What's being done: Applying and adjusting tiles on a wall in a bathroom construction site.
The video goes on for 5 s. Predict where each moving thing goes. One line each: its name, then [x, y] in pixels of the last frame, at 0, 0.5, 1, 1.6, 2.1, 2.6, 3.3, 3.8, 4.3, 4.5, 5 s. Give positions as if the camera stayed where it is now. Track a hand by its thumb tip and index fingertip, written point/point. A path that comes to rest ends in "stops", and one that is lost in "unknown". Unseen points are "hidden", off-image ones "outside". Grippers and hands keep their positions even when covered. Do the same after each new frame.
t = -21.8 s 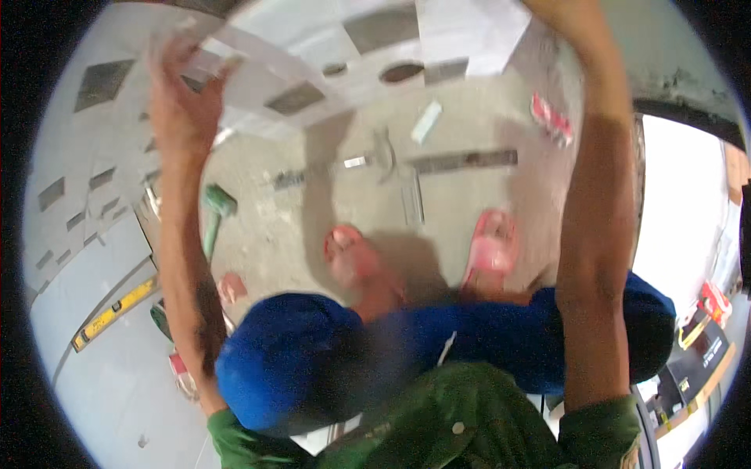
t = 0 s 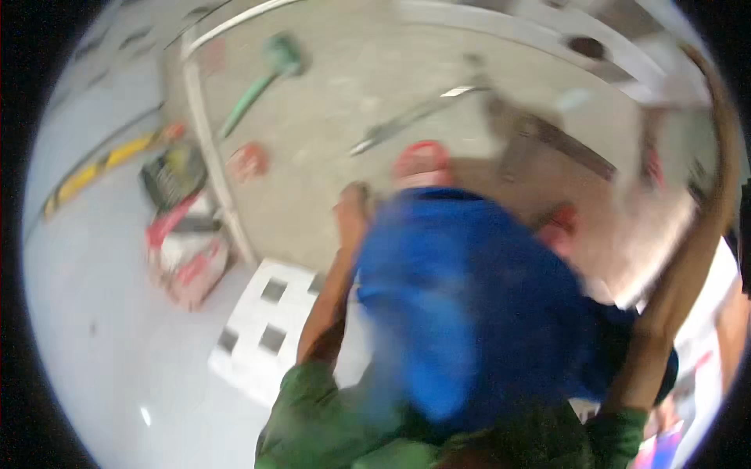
white tile with gray squares and two holes: hidden hidden outside [646, 100] [604, 27] [637, 52] [654, 41] [626, 39] [636, 57] [640, 58] [637, 71]
thin dark metal chisel: hidden hidden hidden hidden [481, 275] [542, 273] hidden hidden hidden hidden hidden
left hand: [377, 198]/[364, 183] [349, 260]/[341, 259] [309, 133]/[272, 117] [517, 45]/[583, 31] unknown

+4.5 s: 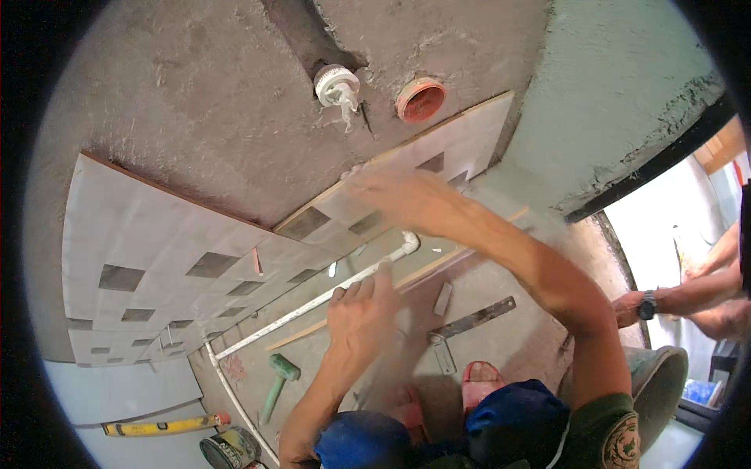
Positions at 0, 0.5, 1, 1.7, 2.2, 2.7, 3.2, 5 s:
white tile with gray squares and two holes: [413, 281] [421, 286] [406, 247] [338, 134] [331, 127] [324, 130] [325, 130] [324, 101]
left hand: [395, 297]/[386, 265] [392, 310]/[386, 283] [379, 287]/[340, 255] outside outside outside outside unknown
right hand: [385, 208]/[353, 192] [501, 139]/[491, 119] [442, 284]/[447, 267] [407, 153]/[470, 126] [400, 149]/[462, 121] [397, 148]/[460, 118] [393, 150]/[461, 117] [381, 155]/[457, 116]

